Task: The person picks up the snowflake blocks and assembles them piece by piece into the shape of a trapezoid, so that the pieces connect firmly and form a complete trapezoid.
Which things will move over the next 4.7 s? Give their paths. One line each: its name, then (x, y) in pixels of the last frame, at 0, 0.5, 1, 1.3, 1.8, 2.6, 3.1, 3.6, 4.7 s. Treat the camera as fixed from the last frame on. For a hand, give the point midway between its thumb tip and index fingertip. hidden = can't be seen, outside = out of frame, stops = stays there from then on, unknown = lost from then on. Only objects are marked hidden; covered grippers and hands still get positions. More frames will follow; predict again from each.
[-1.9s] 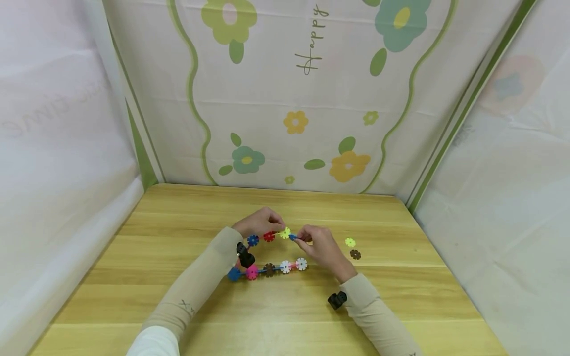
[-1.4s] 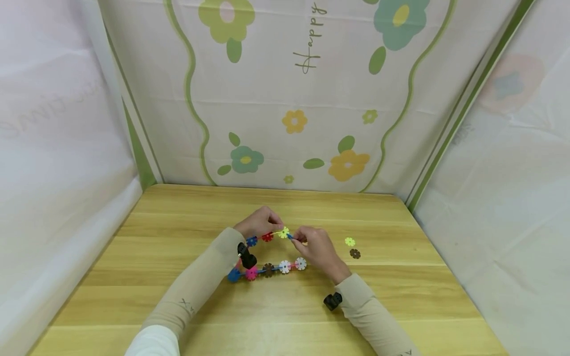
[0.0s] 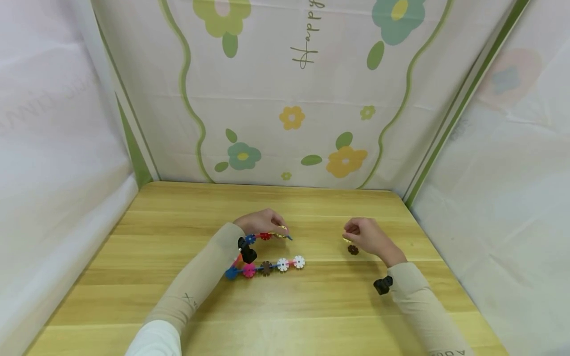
brown snowflake block: (353, 249) (352, 249) (342, 246) (325, 242) (299, 238) (293, 237) stops
right hand: (344, 236) (353, 252) (345, 247) (329, 243) (302, 239) (296, 239) (295, 240) (296, 238) (324, 229)

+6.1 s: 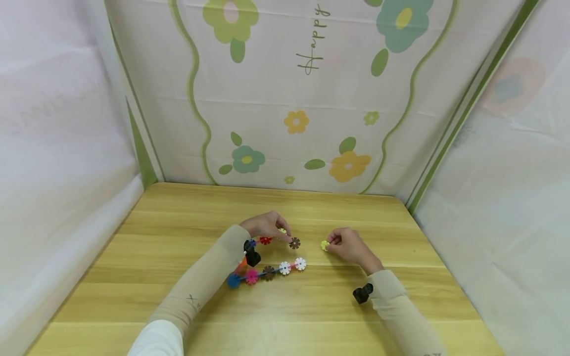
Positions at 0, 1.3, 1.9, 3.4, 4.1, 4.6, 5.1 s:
multicolored snowflake block assembly: (261, 275) (260, 276) (258, 276) (268, 276) (268, 275) (270, 276) (273, 276)
brown snowflake block: (295, 243) (290, 244) (287, 241) (282, 237) (282, 238) (286, 237) (290, 240)
yellow snowflake block: (325, 245) (297, 248) (294, 246) (292, 239) (293, 238) (296, 239) (299, 242)
left hand: (291, 242) (289, 241) (285, 239) (279, 238) (293, 239) (291, 230) (241, 254)
right hand: (328, 248) (298, 253) (299, 258) (300, 243) (299, 240) (303, 244) (307, 247)

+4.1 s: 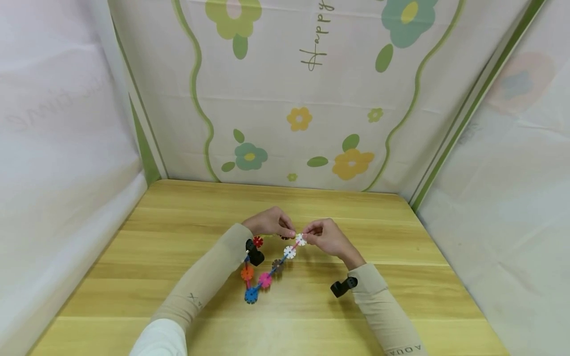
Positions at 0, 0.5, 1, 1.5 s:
left hand: (296, 237) (293, 227) (243, 252) (247, 275)
right hand: (302, 238) (306, 242) (310, 244) (311, 245)

